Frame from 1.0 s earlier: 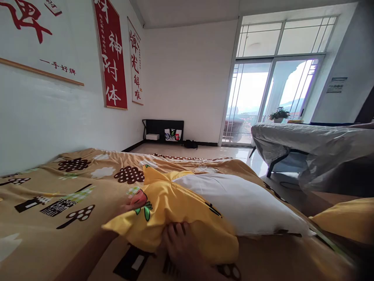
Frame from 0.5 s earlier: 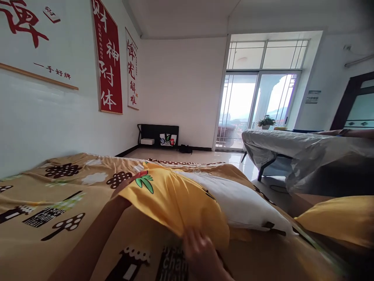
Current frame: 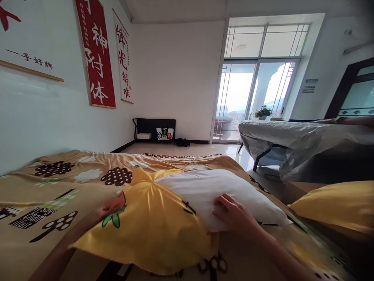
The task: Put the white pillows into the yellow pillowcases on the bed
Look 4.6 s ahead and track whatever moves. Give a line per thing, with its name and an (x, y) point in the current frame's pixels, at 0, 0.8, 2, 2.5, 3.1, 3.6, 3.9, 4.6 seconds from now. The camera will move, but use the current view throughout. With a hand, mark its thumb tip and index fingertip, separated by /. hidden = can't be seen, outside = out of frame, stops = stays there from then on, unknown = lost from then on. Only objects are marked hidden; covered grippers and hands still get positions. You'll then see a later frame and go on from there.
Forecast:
white pillow: (213, 197) (195, 199) (184, 192) (199, 208) (193, 219) (197, 202) (201, 183) (207, 188)
yellow pillowcase with carrot print: (149, 226) hidden (121, 200) (123, 204) (119, 209) (120, 194) (135, 162) (132, 162)
right hand: (214, 208)/(215, 208) (195, 220)/(183, 205) (182, 209)/(181, 212) (180, 243)/(179, 242) (200, 179)/(202, 178) (198, 163)/(199, 171) (201, 173)/(197, 174) (209, 192)/(202, 190)

